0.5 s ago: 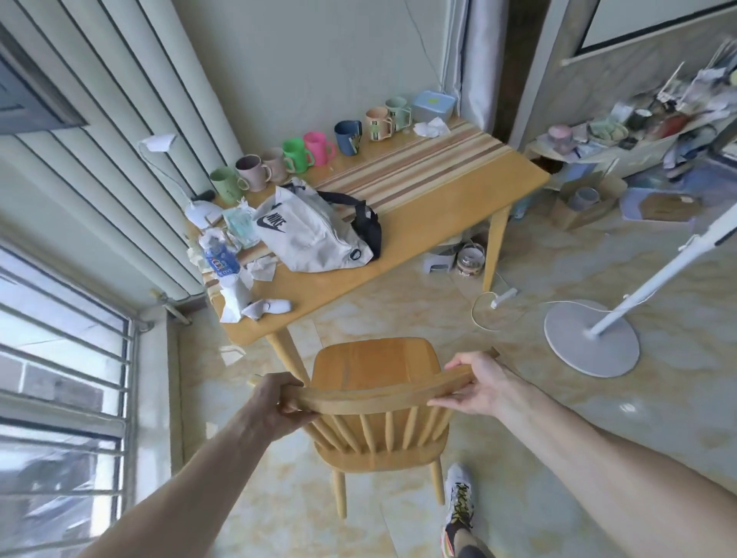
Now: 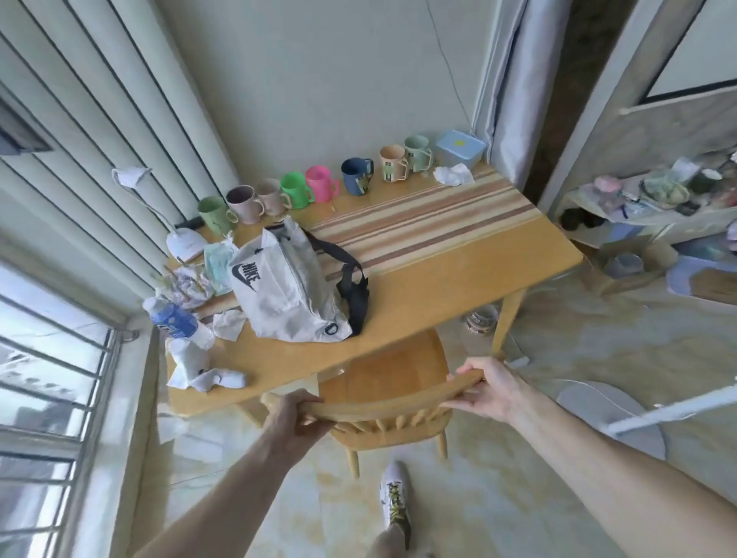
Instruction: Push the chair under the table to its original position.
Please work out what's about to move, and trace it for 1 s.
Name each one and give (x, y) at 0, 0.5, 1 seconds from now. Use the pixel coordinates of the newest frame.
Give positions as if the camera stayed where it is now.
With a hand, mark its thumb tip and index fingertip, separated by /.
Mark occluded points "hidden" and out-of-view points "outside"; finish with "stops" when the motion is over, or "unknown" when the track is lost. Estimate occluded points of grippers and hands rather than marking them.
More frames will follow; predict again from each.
wooden spindle-back chair: (386, 410) (408, 345) (413, 343)
left hand: (323, 405)/(320, 401) (354, 355)/(343, 353) (356, 346)/(323, 350)
right hand: (455, 377)/(456, 372) (456, 318)/(460, 311) (462, 300)/(477, 279)

